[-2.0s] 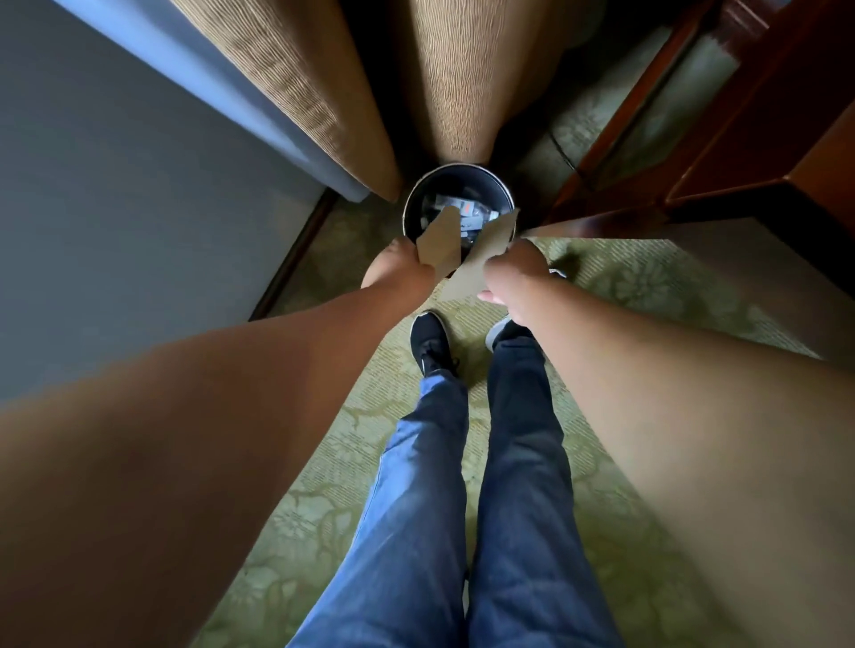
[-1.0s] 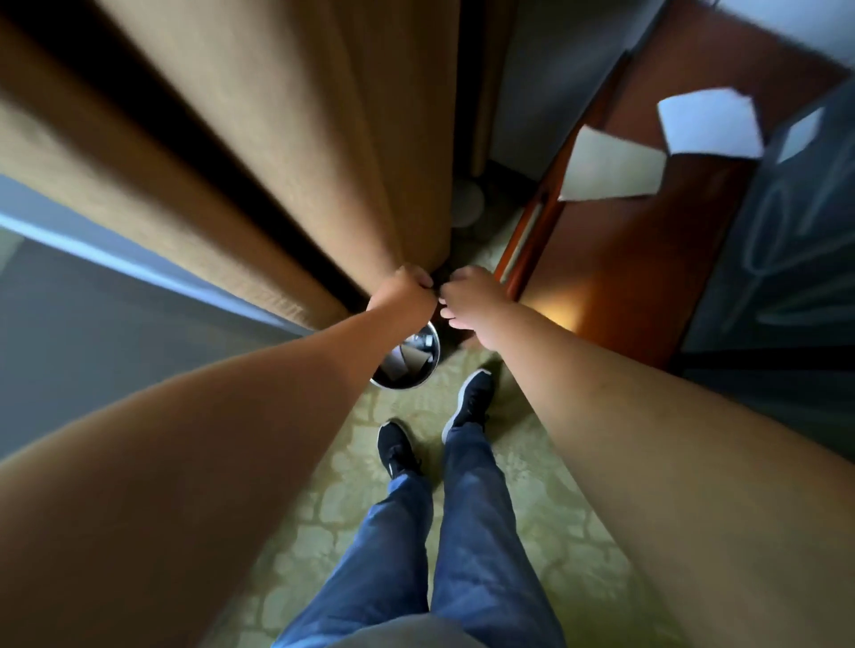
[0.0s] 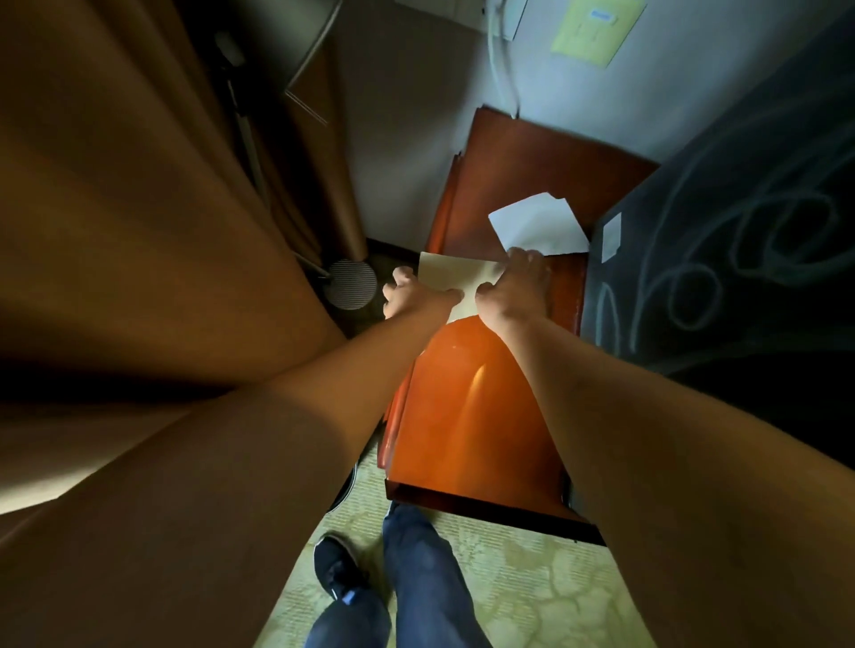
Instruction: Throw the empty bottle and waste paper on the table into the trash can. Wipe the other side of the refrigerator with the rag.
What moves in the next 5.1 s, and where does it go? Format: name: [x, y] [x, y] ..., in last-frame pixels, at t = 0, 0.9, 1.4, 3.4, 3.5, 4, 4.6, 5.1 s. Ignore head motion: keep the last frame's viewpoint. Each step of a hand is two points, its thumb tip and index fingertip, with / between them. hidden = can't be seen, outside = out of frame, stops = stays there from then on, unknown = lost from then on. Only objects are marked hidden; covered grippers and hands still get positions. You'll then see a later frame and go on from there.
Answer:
tan paper sheet: [458, 281] [426, 285] [420, 302] [307, 457] stops
white paper sheet: [540, 226] [495, 267] [483, 312] [337, 467] stops
left hand: [455, 289]/[409, 275] [412, 298]/[394, 286] [409, 323]/[389, 319] [272, 540]/[270, 535] [263, 547]/[265, 537] [227, 621]/[245, 601] outside unknown
right hand: [484, 285]/[511, 253] [462, 287]/[484, 277] [454, 321]/[519, 286] [314, 540]/[314, 533] [317, 543]/[313, 541] [286, 621]/[274, 647] outside unknown

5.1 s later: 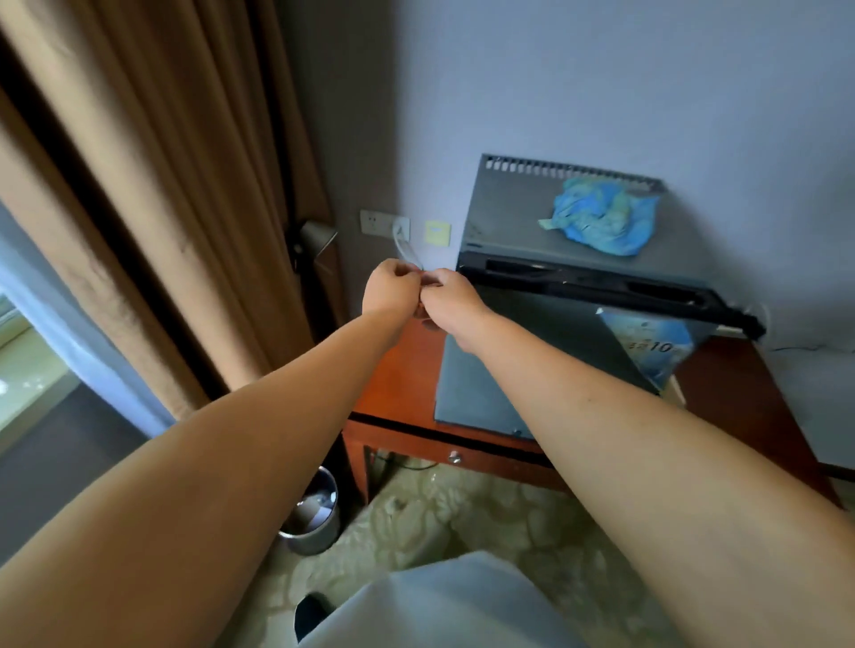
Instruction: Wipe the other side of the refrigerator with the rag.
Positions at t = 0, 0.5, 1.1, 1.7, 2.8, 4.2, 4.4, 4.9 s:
blue-green rag: [604, 215] [604, 215] [588, 220] [578, 233] [428, 223] [471, 286] [471, 286] [477, 272]
left hand: [412, 281]/[419, 274] [566, 223]/[563, 211] [586, 205]/[561, 180] [589, 181]/[567, 186] [401, 176]/[444, 199] [453, 247]/[442, 226] [453, 244]/[441, 225] [459, 226]/[447, 214]
right hand: [423, 297]/[407, 285] [583, 238]/[564, 219] [609, 228]/[649, 189] [579, 237]/[603, 215] [487, 179]/[470, 178] [478, 205]/[473, 203] [478, 202]/[473, 201] [493, 193]/[480, 197]

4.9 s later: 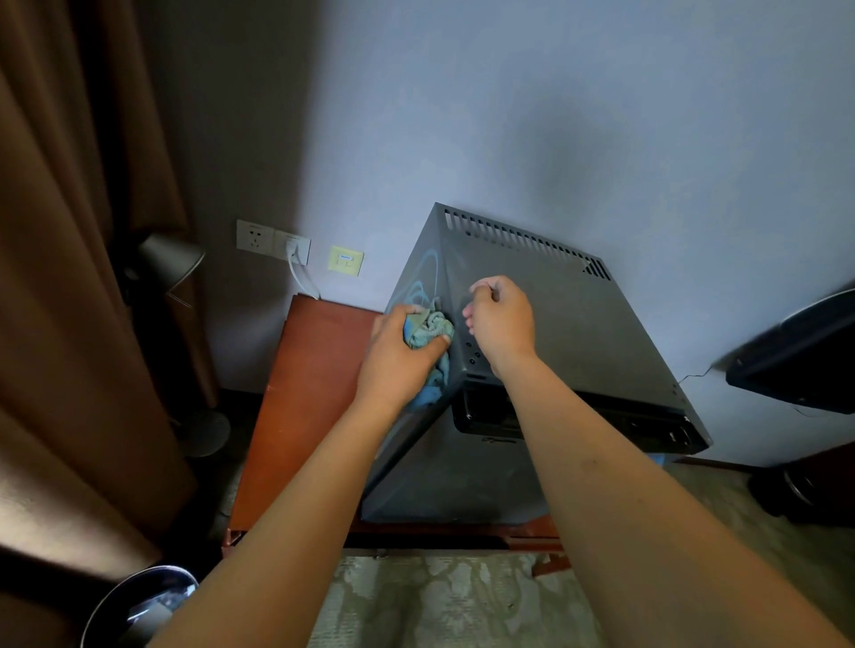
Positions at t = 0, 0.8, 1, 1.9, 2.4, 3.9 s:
blue-green rag: [429, 353] [427, 361] [423, 371] [423, 353] [426, 341] [416, 286]
left hand: [446, 335]/[428, 313] [449, 346]/[438, 327] [452, 358]/[445, 337] [443, 330]/[433, 319] [445, 315]/[437, 303] [438, 271]/[432, 258]
right hand: [486, 289]/[469, 292] [479, 283]/[470, 301] [477, 284]/[468, 301] [476, 283]/[467, 301] [482, 283]/[466, 289] [473, 200]/[447, 219]

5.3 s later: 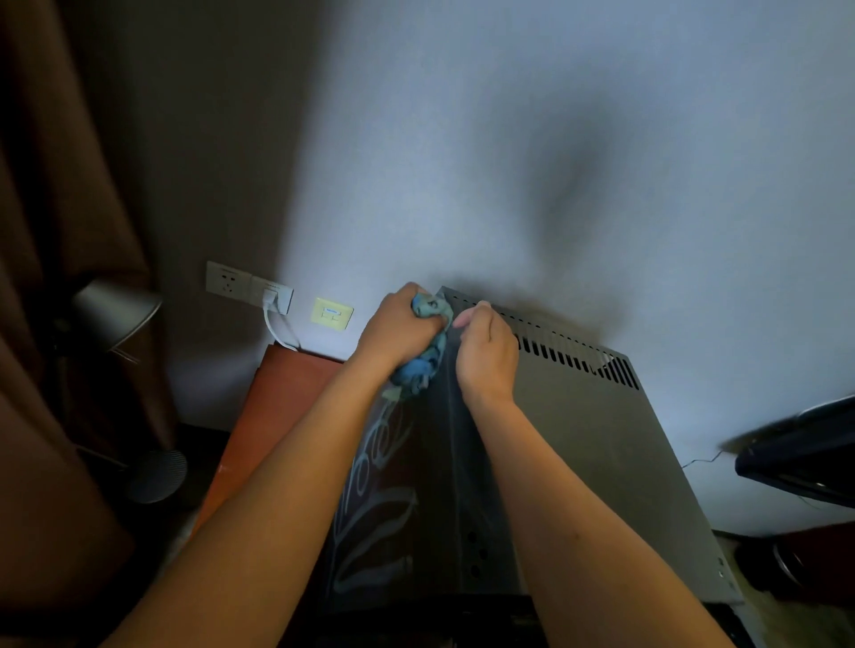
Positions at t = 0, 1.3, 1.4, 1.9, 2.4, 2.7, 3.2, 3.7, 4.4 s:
blue-green rag: [422, 345] [410, 379] [393, 404] [401, 414] [406, 419] [379, 449] [375, 443] [382, 410] [386, 409]
left hand: [442, 317]/[433, 311] [427, 356]/[420, 348] [412, 379]/[404, 374] [419, 389]/[412, 379] [430, 399]/[425, 384] [401, 431]/[402, 400] [397, 417]/[393, 402] [403, 386]/[392, 382] [408, 385]/[396, 378]
right hand: [482, 316]/[458, 331] [479, 315]/[455, 328] [477, 315]/[455, 330] [478, 314]/[457, 331] [475, 309]/[455, 332] [472, 309]/[455, 332] stops

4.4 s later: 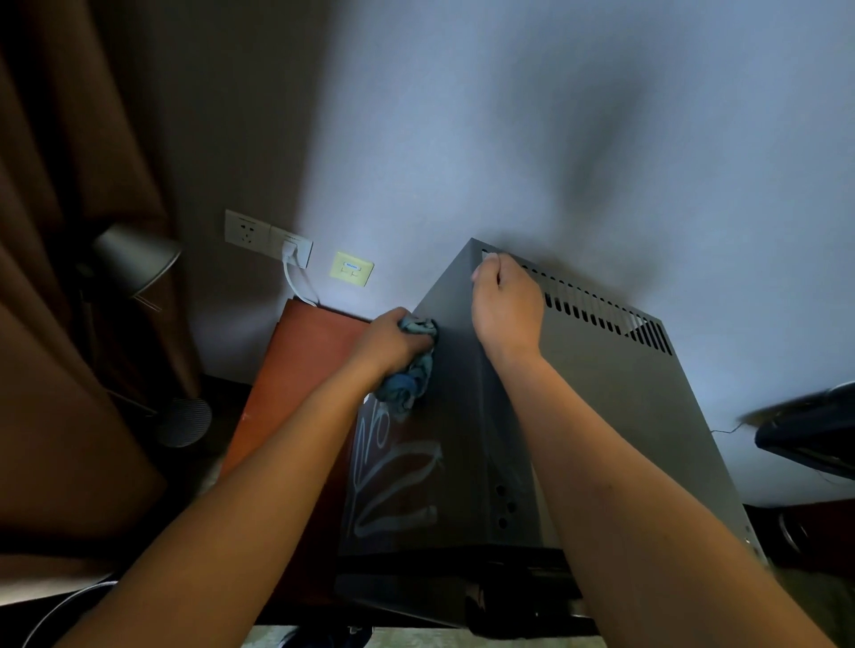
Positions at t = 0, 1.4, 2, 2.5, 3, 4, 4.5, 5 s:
blue-green rag: [409, 363] [448, 281] [446, 283] [431, 341] [428, 445] [393, 567] [422, 524] [396, 547]
left hand: [432, 340]/[420, 333] [469, 254]/[456, 251] [469, 251]/[457, 249] [454, 313]/[440, 310] [462, 409]/[448, 403] [416, 528]/[397, 515] [447, 487]/[438, 477] [423, 513]/[407, 497]
right hand: [498, 261]/[481, 288] [495, 260]/[482, 288] [498, 259]/[483, 281] [488, 272]/[478, 288] [474, 390]/[473, 366] [473, 490]/[425, 443] [462, 482]/[428, 430] [455, 475]/[426, 429]

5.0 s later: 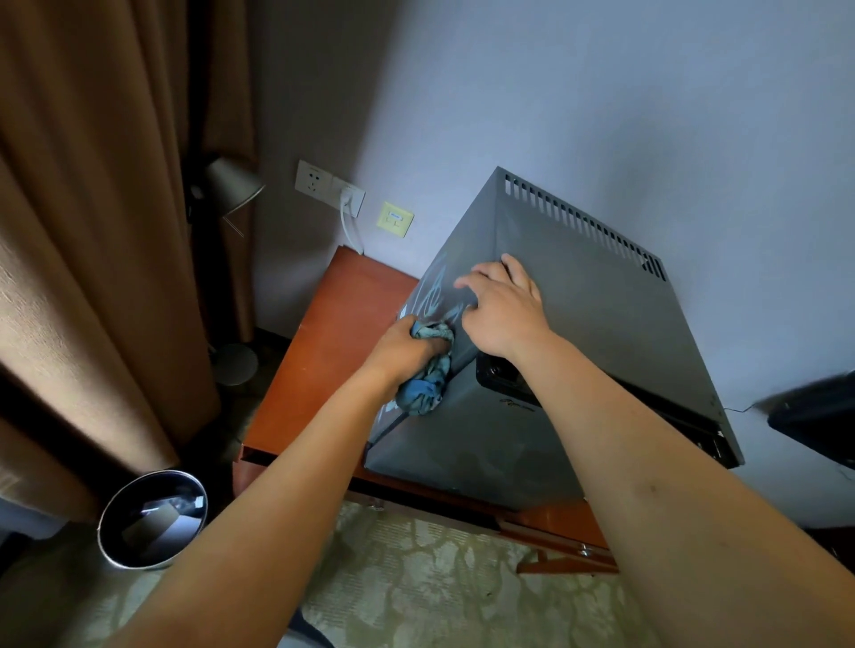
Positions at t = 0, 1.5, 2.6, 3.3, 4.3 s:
blue-green rag: [426, 367] [438, 320] [410, 354] [414, 338] [429, 284]
left hand: [448, 343]/[436, 333] [456, 300]/[446, 289] [428, 330]/[419, 326] [433, 313]/[422, 312] [444, 260]/[437, 260]
right hand: [474, 304]/[455, 278] [452, 247]/[439, 251] [448, 234]/[439, 240] [446, 223]/[440, 226] [452, 205]/[441, 209]

